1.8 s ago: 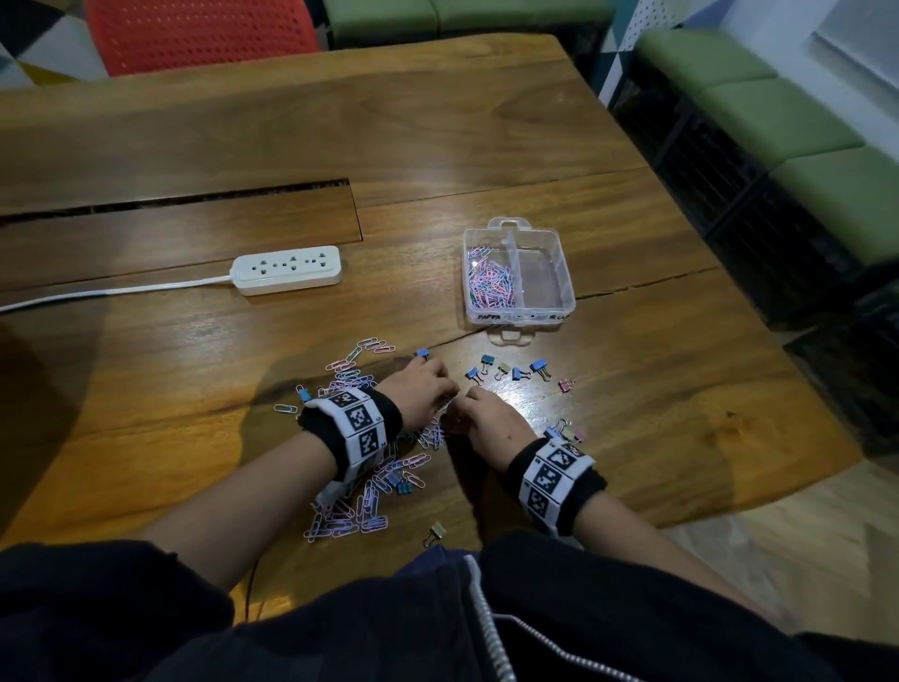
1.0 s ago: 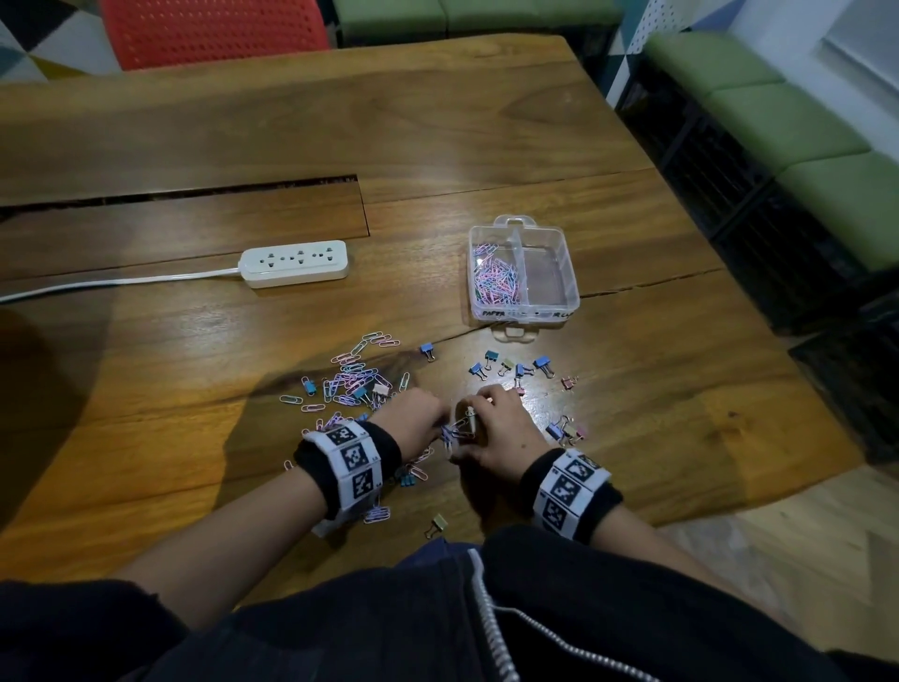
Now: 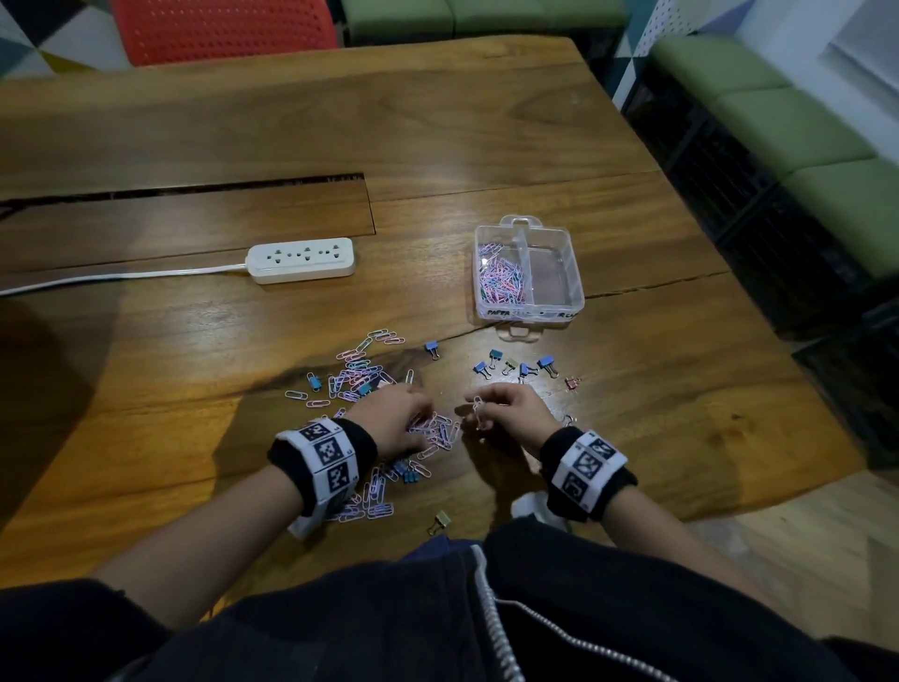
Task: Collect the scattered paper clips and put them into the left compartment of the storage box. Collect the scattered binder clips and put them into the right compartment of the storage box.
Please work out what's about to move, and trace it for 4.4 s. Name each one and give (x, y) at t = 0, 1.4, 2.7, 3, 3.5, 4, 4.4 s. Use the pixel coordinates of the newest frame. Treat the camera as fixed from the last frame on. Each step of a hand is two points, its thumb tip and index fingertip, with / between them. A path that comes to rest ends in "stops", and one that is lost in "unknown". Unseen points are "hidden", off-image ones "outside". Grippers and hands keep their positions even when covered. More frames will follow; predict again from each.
yellow binder clip: (442, 519) (442, 519) (442, 519) (442, 519) (442, 519) (464, 478) (479, 447)
left hand: (434, 436)/(434, 403) (444, 443)/(429, 416) (506, 218)/(523, 240) (434, 365)/(441, 361) (410, 425)/(404, 414) (387, 405)/(394, 406) (413, 417)/(408, 407)
right hand: (478, 410)/(464, 400) (471, 408)/(475, 417) (531, 341)/(524, 335) (465, 435)/(463, 415) (429, 433)/(422, 410) (435, 523)/(426, 487) (480, 455)/(471, 442)

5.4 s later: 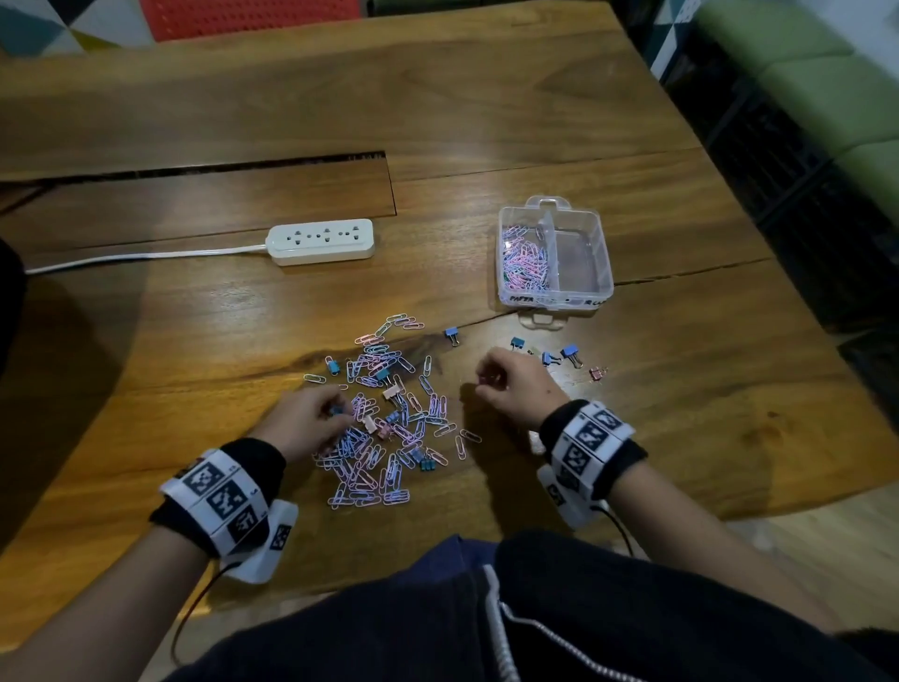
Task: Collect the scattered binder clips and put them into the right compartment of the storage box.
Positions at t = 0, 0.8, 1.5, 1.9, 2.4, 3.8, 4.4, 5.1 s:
light blue binder clip: (333, 367) (333, 367) (333, 367) (333, 367) (333, 367) hidden (333, 387) (359, 408)
beige binder clip: (392, 391) (392, 391) (403, 404) (402, 392) (523, 371) (509, 386) hidden hidden
left hand: (350, 414)/(354, 416) (374, 394)/(369, 396) (392, 420)/(386, 410) (389, 418)/(376, 416) (508, 370)/(504, 369) (355, 387)/(349, 378) (341, 400)/(346, 392) (362, 418)/(374, 409)
right hand: (475, 387)/(473, 379) (428, 409)/(412, 382) (413, 398)/(406, 390) (407, 408)/(401, 390) (525, 369)/(528, 364) (406, 455)/(409, 423) (444, 419)/(446, 425) (498, 386)/(500, 396)

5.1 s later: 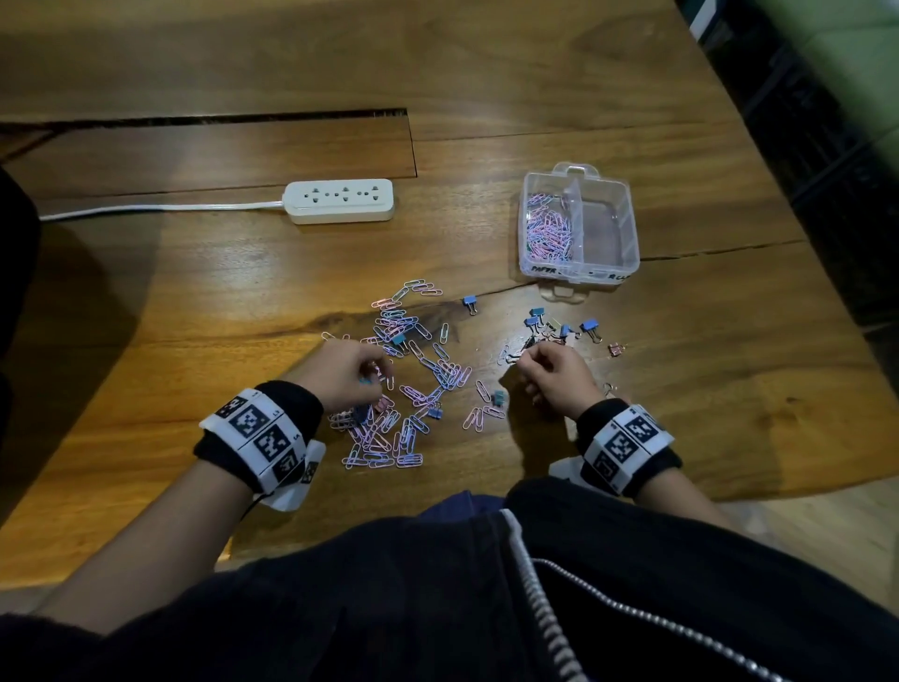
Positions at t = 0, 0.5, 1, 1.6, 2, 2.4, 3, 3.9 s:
teal binder clip: (398, 340) (398, 340) (398, 340) (399, 341) (419, 333) (496, 313) hidden hidden
left hand: (379, 381)/(391, 374) (393, 384)/(392, 386) (473, 336)/(477, 340) (407, 346)/(408, 332) (425, 343)/(418, 337) (506, 326)/(500, 315) (388, 309)/(419, 276) (404, 360)/(404, 343)
right hand: (516, 356)/(519, 367) (494, 422)/(498, 405) (471, 403)/(471, 390) (434, 412)/(429, 396) (531, 379)/(535, 379) (502, 368)/(503, 348) (533, 366)/(526, 343) (429, 390)/(419, 364)

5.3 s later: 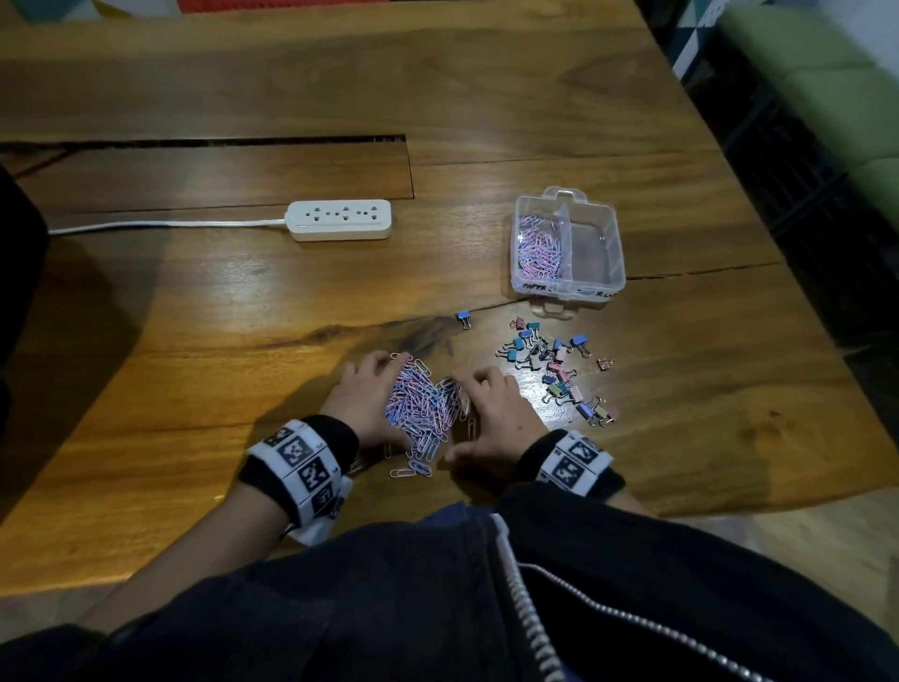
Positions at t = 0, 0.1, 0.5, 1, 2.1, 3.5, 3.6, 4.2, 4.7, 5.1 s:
bunch of striped paper clips: (420, 411) (428, 411) (431, 409) (436, 362) (543, 248) stops
small bunch of striped paper clips: hidden hidden hidden (422, 423) (422, 423) (425, 423) (423, 421) (514, 273) (555, 250) (537, 249)
left hand: (413, 439)/(405, 350) (421, 428)/(425, 359) (425, 394)/(436, 383) (436, 366)/(438, 358) (495, 270)/(506, 260) (418, 417)/(428, 408) (417, 415)/(424, 406) (523, 268)/(522, 264) (559, 236)/(561, 247) (471, 308)/(479, 293)
right hand: (441, 454)/(450, 370) (434, 453)/(438, 367) (448, 400)/(437, 385) (465, 398)/(463, 386) (556, 241)/(563, 232) (441, 427)/(429, 400) (446, 420)/(432, 403) (499, 399)/(498, 391) (558, 322)/(558, 317) (548, 241)/(554, 233)

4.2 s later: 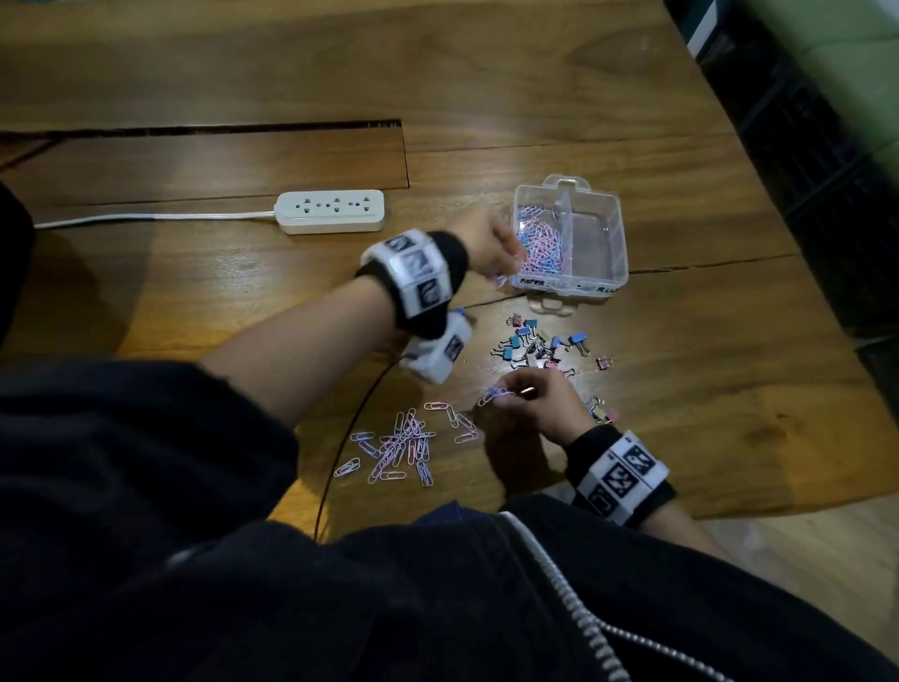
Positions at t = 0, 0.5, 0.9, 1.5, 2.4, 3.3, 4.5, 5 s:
small bunch of striped paper clips: (508, 270) (554, 243) (535, 242) hidden hidden hidden hidden hidden
small bunch of striped paper clips: (402, 444) (402, 444) (402, 444) (402, 444) (437, 426) (441, 359) (540, 240) hidden
few striped paper clips: hidden hidden hidden hidden hidden (416, 423) (416, 423) (436, 431)
left hand: (518, 265)/(517, 261) (558, 229)/(561, 240) (464, 306)/(473, 289) (356, 478)/(370, 428) (422, 423)/(432, 406) (451, 352)/(450, 339) (413, 437)/(438, 358) (435, 427)/(445, 419)
right hand: (492, 401)/(491, 393) (554, 322)/(554, 317) (546, 234)/(553, 226) (473, 455)/(461, 403) (430, 456)/(438, 377) (477, 412)/(474, 405) (498, 347)/(504, 323) (464, 440)/(459, 407)

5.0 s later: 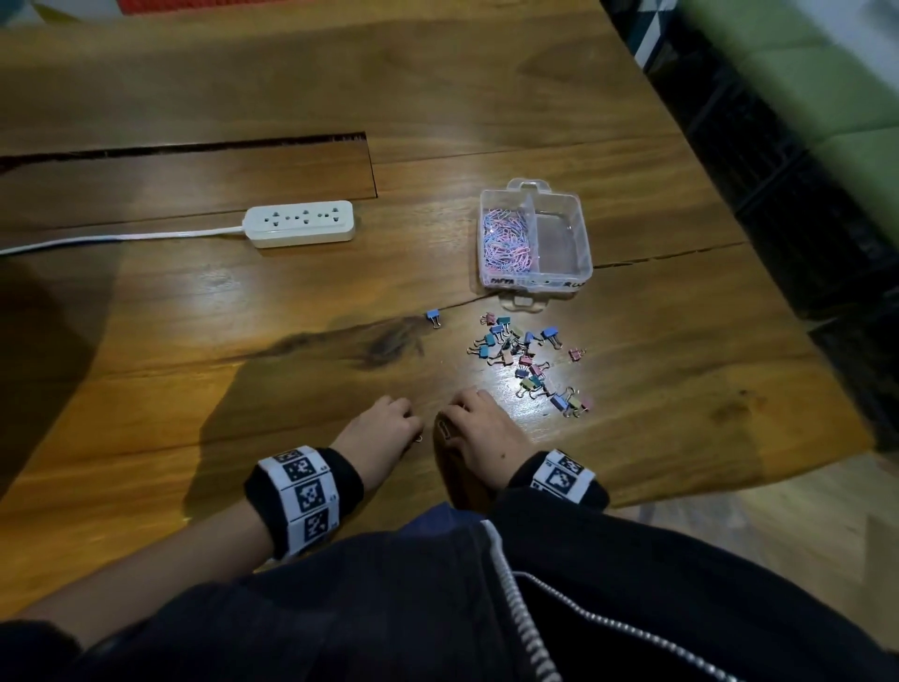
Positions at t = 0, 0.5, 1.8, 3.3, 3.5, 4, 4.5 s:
few striped paper clips: (419, 433) (410, 424) (397, 430) (443, 435) (462, 382) (516, 240) hidden
left hand: (417, 428)/(426, 420) (407, 417)/(416, 416) (405, 433)/(396, 435) (445, 433)/(436, 425) (448, 412)/(433, 426) (511, 239)/(524, 229) (498, 251)/(497, 237)
right hand: (446, 438)/(439, 407) (452, 431)/(441, 420) (478, 422)/(480, 411) (467, 464)/(462, 447) (473, 450)/(475, 454) (532, 331)/(541, 344) (534, 229)/(517, 224)

